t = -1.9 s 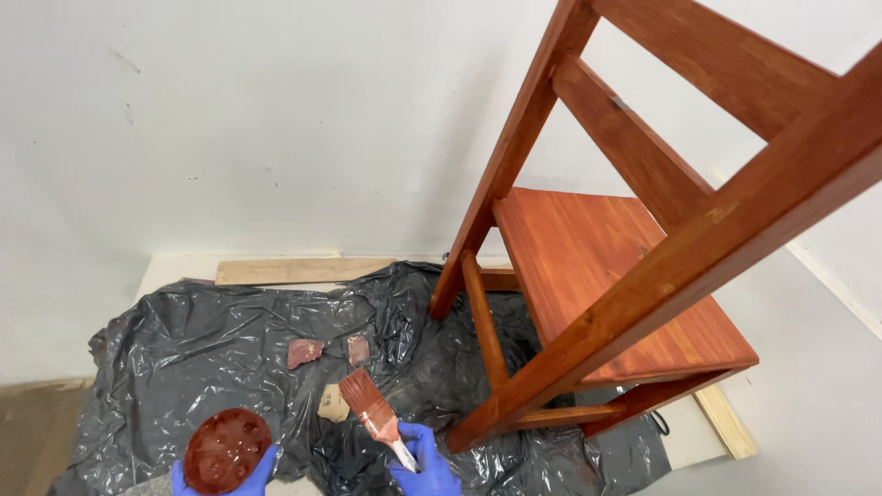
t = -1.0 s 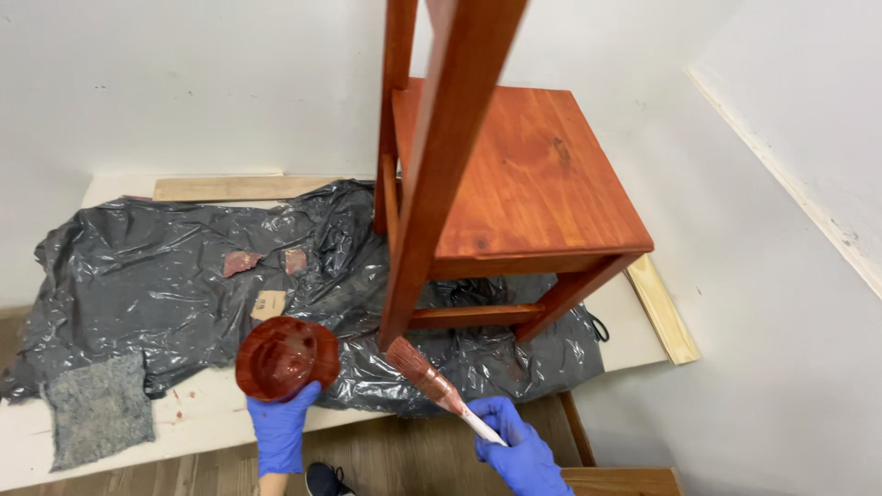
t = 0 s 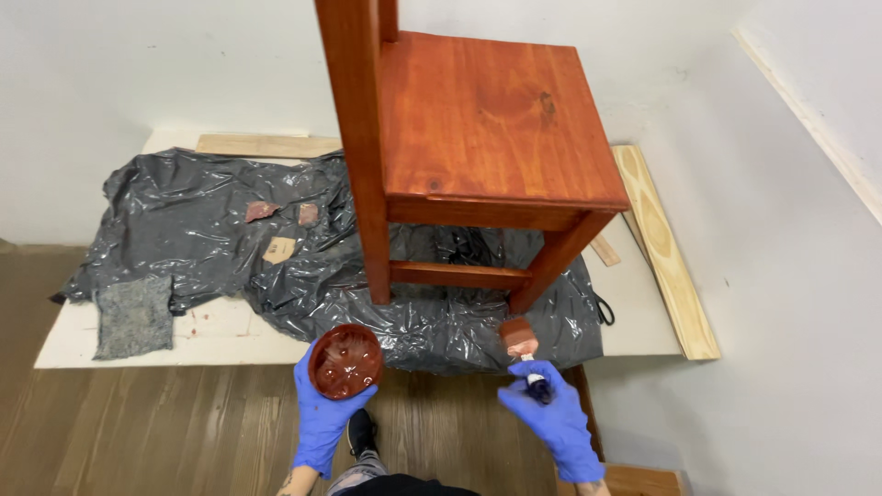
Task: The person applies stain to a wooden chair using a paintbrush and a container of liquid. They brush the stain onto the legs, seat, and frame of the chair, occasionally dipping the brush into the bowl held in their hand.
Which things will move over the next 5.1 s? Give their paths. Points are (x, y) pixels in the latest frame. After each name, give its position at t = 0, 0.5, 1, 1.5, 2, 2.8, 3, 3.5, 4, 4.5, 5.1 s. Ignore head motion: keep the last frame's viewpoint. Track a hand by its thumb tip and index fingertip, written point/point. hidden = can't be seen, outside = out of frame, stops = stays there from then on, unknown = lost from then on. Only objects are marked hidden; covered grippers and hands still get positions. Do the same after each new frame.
small bowl of red stain: (345, 362) (277, 361) (292, 351) (318, 359) (339, 361) (360, 379) (362, 380) (386, 383) (403, 384) (428, 376) (463, 373)
paintbrush with white and black handle: (529, 361) (444, 260) (507, 276) (557, 303) (426, 284) (545, 340) (539, 323) (597, 291) (674, 374) (565, 437) (489, 410)
left hand: (375, 388)/(316, 345) (311, 380)/(252, 350) (321, 372)/(275, 339) (341, 390)/(300, 334) (358, 395)/(325, 338) (378, 418)/(343, 349) (383, 420)/(347, 351) (403, 425)/(371, 350) (419, 424)/(390, 351) (442, 402)/(404, 335) (475, 420)/(449, 337)
right hand: (503, 395)/(509, 373) (443, 247)/(444, 252) (508, 267)/(508, 282) (560, 295)/(560, 292) (424, 281)/(422, 282) (543, 335)/(543, 328) (537, 318)/(532, 311) (599, 295)/(601, 281) (720, 374)/(685, 372) (580, 459)/(566, 432) (478, 421)/(478, 404)

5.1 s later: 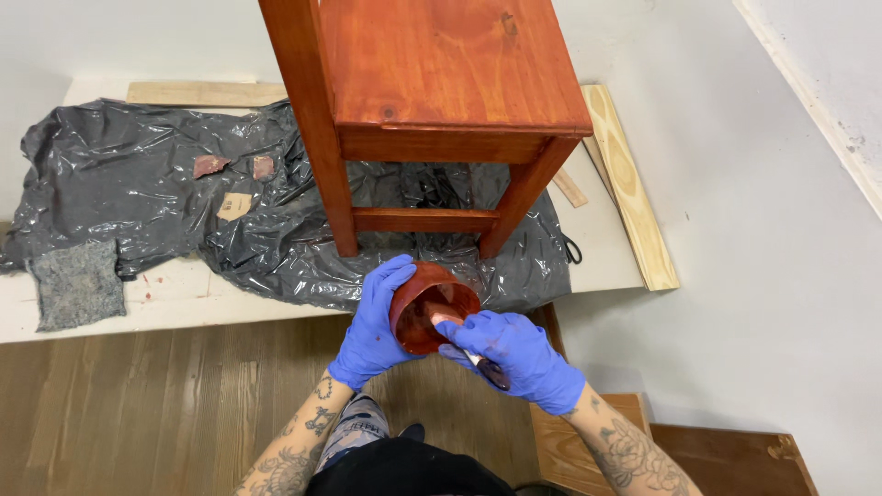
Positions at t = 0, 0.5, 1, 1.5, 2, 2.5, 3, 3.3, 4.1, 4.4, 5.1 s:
small bowl of red stain: (430, 306) (449, 303) (449, 269) (362, 276) (355, 280) (361, 286) (373, 277) (386, 286) (419, 280) (401, 281) (393, 281)
paintbrush with white and black handle: (458, 339) (476, 334) (531, 255) (421, 203) (499, 223) (370, 203) (517, 220) (432, 123) (718, 153) (519, 36) (455, 42)
left hand: (445, 351)/(413, 271) (464, 345)/(430, 266) (465, 294)/(422, 229) (387, 302)/(328, 251) (379, 308)/(321, 254) (392, 305)/(339, 260) (397, 302)/(342, 250) (412, 309)/(354, 263) (444, 306)/(383, 255) (430, 302)/(367, 257) (424, 302)/(357, 261)
right hand: (447, 350)/(446, 335) (461, 340)/(453, 322) (530, 260)/(514, 254) (422, 214)/(409, 203) (478, 246)/(486, 223) (374, 216)/(351, 200) (516, 210)/(521, 203) (421, 105)/(432, 114) (739, 140)/(737, 138) (508, 52)/(493, 33) (446, 51)/(444, 47)

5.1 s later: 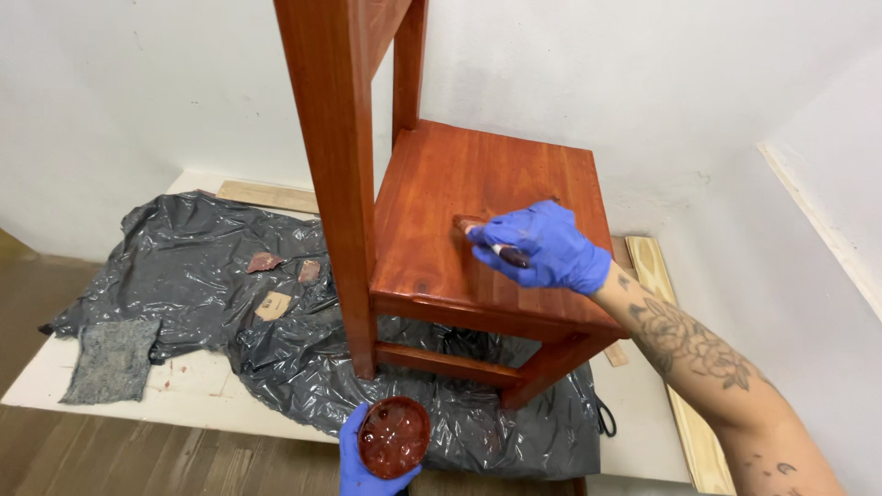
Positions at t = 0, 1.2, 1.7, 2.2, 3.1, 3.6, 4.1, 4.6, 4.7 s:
small bowl of red stain: (394, 437) (416, 434) (417, 424) (410, 420) (446, 408) (448, 405) (439, 416) (385, 430) (372, 433)
paintbrush with white and black handle: (489, 240) (556, 386) (636, 358) (611, 451) (746, 407) (660, 425) (658, 427) (482, 390) (456, 388)
left hand: (422, 469)/(362, 406) (441, 464)/(391, 398) (437, 461)/(393, 388) (427, 458)/(394, 385) (462, 446)/(429, 369) (467, 442)/(430, 370) (459, 453)/(419, 382) (414, 460)/(362, 395) (403, 464)/(351, 399)
right hand: (480, 247)/(479, 243) (567, 420)/(537, 392) (658, 379)/(632, 364) (615, 434)/(594, 446) (796, 427)/(738, 428) (673, 453)/(660, 450) (674, 466)/(672, 461) (466, 406)/(466, 419) (440, 408)/(441, 418)

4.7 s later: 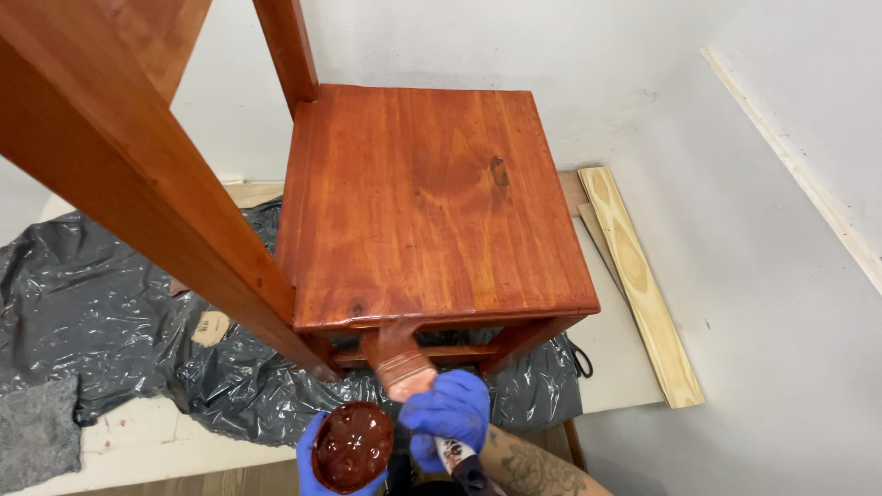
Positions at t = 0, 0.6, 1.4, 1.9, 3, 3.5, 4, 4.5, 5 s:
small bowl of red stain: (351, 446) (354, 435) (340, 447) (314, 463) (315, 463) (313, 464) (320, 468) (331, 470) (339, 462)
paintbrush with white and black handle: (427, 404) (661, 410) (624, 379) (430, 390) (413, 389) (416, 391) (368, 393) (377, 292) (721, 282)
left hand: (391, 470)/(322, 415) (383, 466)/(329, 398) (375, 474)/(316, 411) (359, 480)/(282, 434) (353, 490)/(282, 431) (352, 490)/(278, 435) (361, 495)/(285, 440) (368, 486)/(300, 437) (379, 475)/(310, 428)
right hand: (413, 435)/(417, 438) (673, 427)/(639, 423) (660, 375)/(646, 389) (438, 418)/(421, 417) (426, 384)/(419, 412) (436, 388)/(398, 409) (353, 407)/(347, 399) (377, 262)/(384, 277) (733, 244)/(732, 258)

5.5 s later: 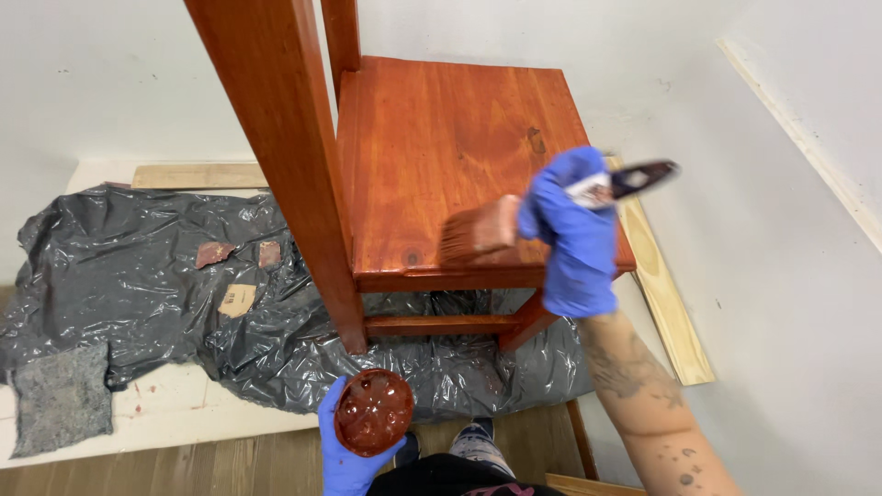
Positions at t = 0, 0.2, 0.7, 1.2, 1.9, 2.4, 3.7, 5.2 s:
small bowl of red stain: (373, 412) (387, 410) (421, 385) (395, 392) (422, 381) (426, 398) (451, 378) (459, 407)
paintbrush with white and black handle: (549, 208) (436, 177) (669, 214) (600, 111) (659, 172) (734, 171) (748, 251) (665, 194)
left hand: (407, 439)/(342, 380) (419, 437)/(358, 377) (451, 418)/(392, 353) (433, 416)/(363, 364) (458, 409)/(390, 351) (464, 423)/(394, 366) (487, 407)/(421, 342) (496, 433)/(425, 370)
right hand: (531, 172)/(559, 183) (417, 145)/(440, 151) (668, 178)/(679, 190) (581, 93)/(608, 90) (651, 143)/(676, 150) (708, 146)/(730, 160) (774, 254)/(768, 233) (644, 218)/(631, 214)

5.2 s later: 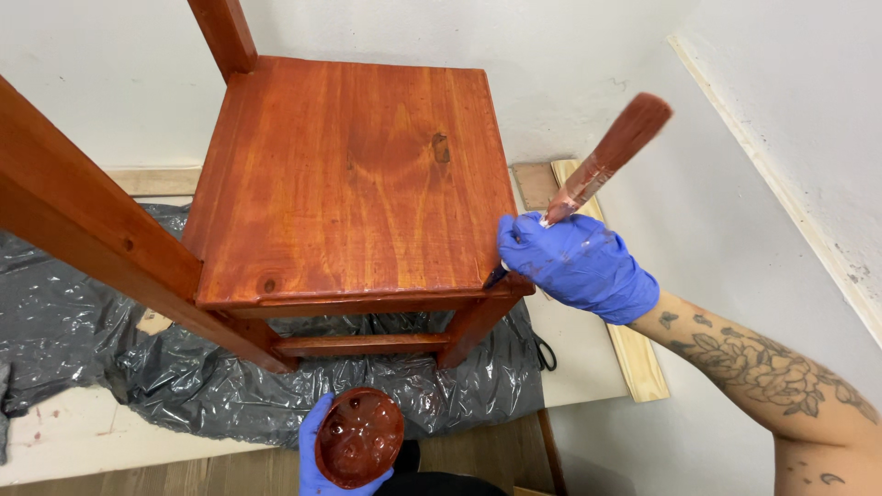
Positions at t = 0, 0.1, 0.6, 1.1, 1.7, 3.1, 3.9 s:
paintbrush with white and black handle: (562, 208) (579, 198) (550, 184) (580, 193) (545, 224) (565, 267) (551, 264)
right hand: (542, 235)/(528, 231) (533, 228)/(533, 214) (537, 209)/(520, 220) (547, 222)/(542, 229) (537, 203)/(535, 203) (562, 283)/(508, 263) (553, 274)/(509, 265)

